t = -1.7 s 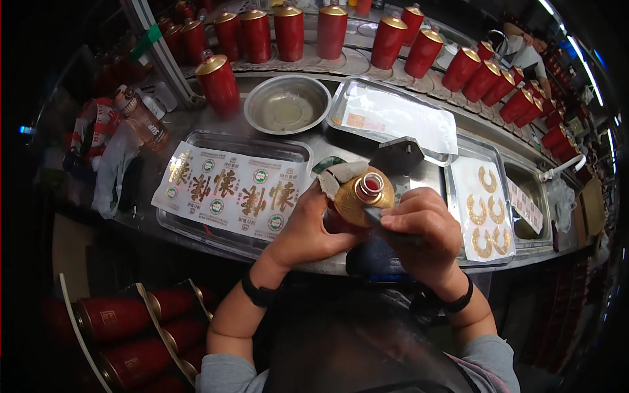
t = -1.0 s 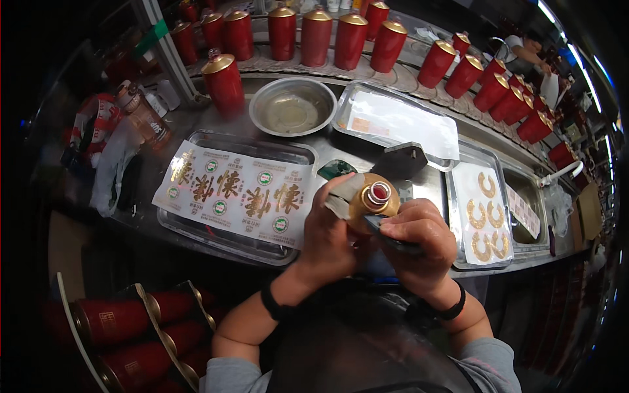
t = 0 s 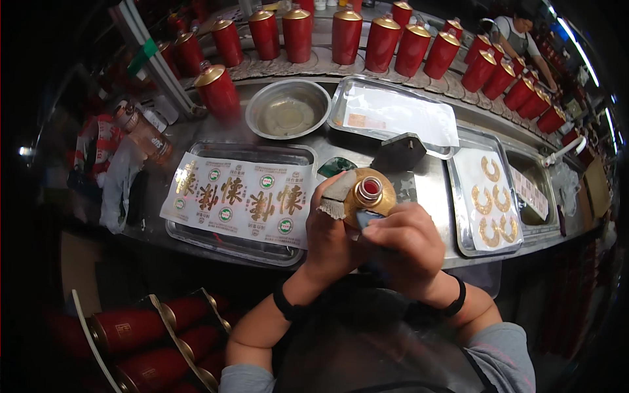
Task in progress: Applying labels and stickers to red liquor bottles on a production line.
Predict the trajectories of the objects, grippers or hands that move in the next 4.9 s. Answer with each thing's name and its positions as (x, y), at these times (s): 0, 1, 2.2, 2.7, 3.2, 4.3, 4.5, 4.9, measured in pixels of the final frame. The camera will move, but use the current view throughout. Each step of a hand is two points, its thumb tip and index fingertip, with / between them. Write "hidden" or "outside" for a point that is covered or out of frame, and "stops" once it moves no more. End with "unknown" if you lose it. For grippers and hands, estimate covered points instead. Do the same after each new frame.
red liquor bottle with gold shoulder: (367, 203) (346, 207) (346, 204) (339, 203) (387, 210) (387, 201) (389, 202) (386, 194)
dark blue squeegee: (371, 224) (398, 164) (373, 213) (366, 224) (417, 231) hidden hidden (425, 240)
large gold character decal with green seal: (260, 204) (260, 204) (260, 204) (260, 204) (260, 204) (260, 204) (250, 193) (282, 163)
left hand: (378, 225)/(355, 181) (350, 248)/(340, 163) (362, 231)/(335, 178) (364, 236)/(340, 184) (404, 186)/(375, 158) (254, 176)/(258, 163) (254, 172)/(259, 161) (270, 168)/(281, 158)
right hand: (366, 242)/(370, 234) (386, 164)/(392, 156) (376, 228)/(378, 222) (368, 246)/(370, 238) (402, 232)/(407, 198) (408, 210)/(405, 193) (408, 211)/(404, 194) (418, 211)/(419, 191)

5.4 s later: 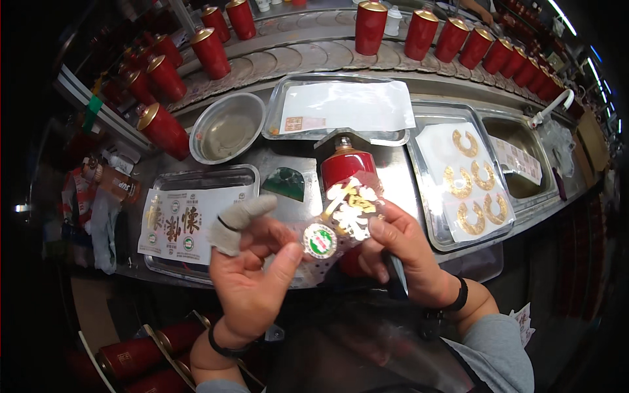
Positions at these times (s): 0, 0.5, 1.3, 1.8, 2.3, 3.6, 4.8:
large gold character decal with green seal: (341, 218) (351, 208) (357, 208) (357, 209) (357, 211) (356, 206) (357, 204)
left hand: (292, 248)/(260, 199) (344, 269)/(320, 228) (364, 266)/(357, 209) (360, 266)/(352, 210) (364, 265)/(361, 215) (360, 259)/(351, 209) (353, 248)/(347, 195)
right hand: (371, 228)/(345, 210) (369, 191)/(360, 152) (374, 252)/(366, 187) (370, 258)/(361, 195) (369, 258)/(361, 196) (370, 256)/(360, 196) (378, 245)/(366, 187)

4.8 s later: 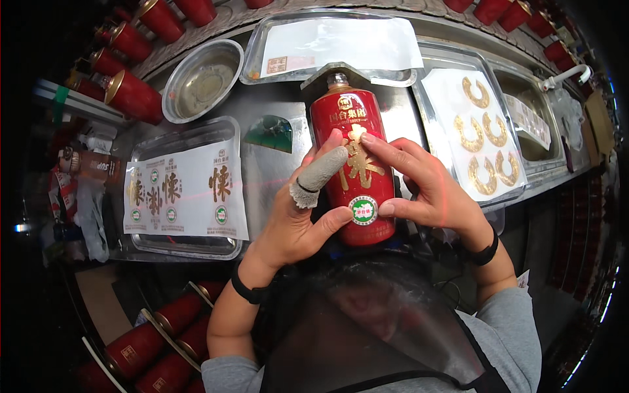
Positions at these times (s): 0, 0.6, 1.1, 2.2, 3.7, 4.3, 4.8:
dark blue squeegee: hidden hidden hidden (354, 116) (409, 167) (404, 77) (410, 237)
large gold character decal with green seal: (356, 160) (358, 163) (353, 165) (353, 165) (353, 165) (365, 161) (383, 161)
left hand: (351, 213)/(342, 148) (357, 215)/(345, 146) (352, 215)/(318, 137) (376, 236)/(316, 147) (360, 231)/(314, 160) (361, 232)/(323, 167) (360, 236)/(327, 168)
right hand: (382, 211)/(367, 137) (383, 217)/(371, 133) (390, 197)/(383, 122) (347, 115)/(335, 94) (404, 158)/(416, 145) (389, 86)/(400, 75) (401, 233)/(410, 223)

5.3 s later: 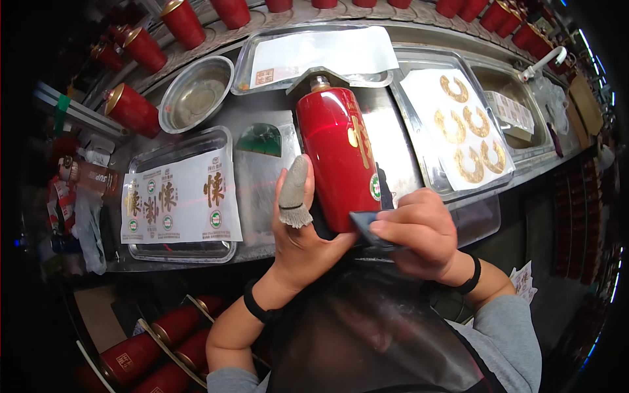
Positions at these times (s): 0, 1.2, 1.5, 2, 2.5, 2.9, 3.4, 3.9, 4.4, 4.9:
dark blue squeegee: (371, 229) (364, 111) (385, 245) (389, 240) (383, 144) (398, 117) (415, 99) (429, 82) (454, 54) (513, 203)
large gold character decal with green seal: (363, 145) (334, 154) (345, 151) (341, 155) (342, 148) (338, 154) hidden hidden hidden hidden
white backing sheet: (323, 55) (323, 55) (323, 55) (323, 55) (323, 55) (323, 55) (323, 55) (320, 58) outside (426, 105)
small square gold seal decal: (270, 76) (270, 76) (270, 76) (270, 76) (270, 76) (270, 76) (270, 76) (270, 76) (227, 55) (285, 122)
left hand: (350, 231)/(309, 164) (347, 231)/(306, 160) (348, 239)/(308, 158) (338, 226)/(304, 160) (355, 238)/(346, 190) (358, 229)/(310, 157) (369, 219)/(387, 160) (315, 197)/(286, 131) (247, 93)/(231, 86) (276, 115)/(258, 91)
right hand: (379, 238)/(378, 232) (352, 128)/(357, 112) (395, 246)/(396, 242) (400, 242)/(395, 231) (378, 147)/(386, 138) (390, 117)/(399, 108) (406, 67)/(407, 73) (384, 44)/(389, 43) outside (525, 146)/(526, 145)

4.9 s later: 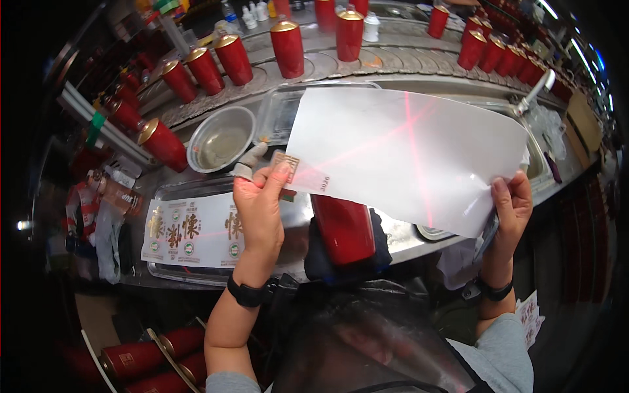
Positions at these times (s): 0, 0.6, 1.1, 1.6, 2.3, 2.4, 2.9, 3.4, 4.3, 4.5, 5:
dark blue squeegee: (489, 230) (510, 274) (497, 239) (468, 182) (499, 160) (504, 160) (520, 120) (426, 64) (416, 146) (400, 146) (398, 130)
white backing sheet: (405, 155) (501, 253) hidden hidden hidden hidden hidden hidden hidden hidden hidden
small square gold seal decal: (295, 171) (277, 197) (307, 236) (325, 205) (325, 188) stops
long sheet of square gold decals: (503, 145) (503, 145) (503, 145) (503, 145) (503, 144) (504, 147) (507, 99) (374, 43) (315, 114) (318, 111) (316, 108)
left hand: (287, 166)/(273, 145) (286, 198)/(257, 161) (295, 241)/(282, 204) (316, 196)/(315, 152) (261, 175)/(243, 145) (262, 173)/(245, 145) (287, 123)/(277, 93) (345, 59)/(350, 64) (241, 119)/(235, 111) stops
right hand: (496, 178)/(498, 177) (516, 257)/(516, 262) (466, 202)/(474, 184) (473, 142)/(477, 134) (497, 156)/(496, 155) (506, 144)/(505, 146) (521, 97)/(519, 100) (416, 21)/(414, 23) (400, 114)/(396, 120) (382, 120)/(382, 122) (392, 101)/(392, 104)

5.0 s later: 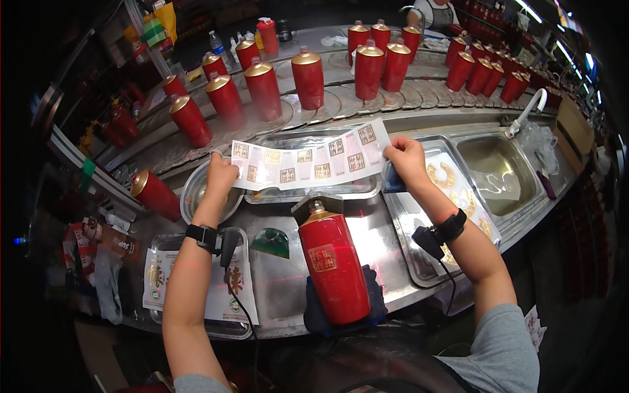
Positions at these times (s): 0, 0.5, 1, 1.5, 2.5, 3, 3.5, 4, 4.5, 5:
dark blue squeegee: (393, 179) (387, 202) (380, 199) (483, 180) hidden hidden hidden (450, 154) (463, 158) (475, 163)
long sheet of square gold decals: (310, 161) (317, 166) (315, 166) (340, 158) (340, 158) (340, 158) (340, 158) (340, 158) (340, 158) hidden
left hand: (235, 168)/(230, 157) (236, 177)/(221, 164) (226, 181)/(213, 165) (197, 178)/(187, 161) (500, 182)/(493, 153) (503, 167)/(497, 152) (496, 182)/(488, 170) (510, 177)/(506, 164) (501, 172)/(493, 159) (499, 141)/(490, 114)
right hand: (387, 149)/(387, 152) (375, 176)/(373, 169) (374, 173)/(370, 169) (470, 154)/(470, 155) (473, 124)/(475, 123) (466, 124)/(466, 121) (451, 132)/(452, 129) (463, 126)/(468, 124) (427, 123)/(427, 126) (472, 146)/(471, 143)

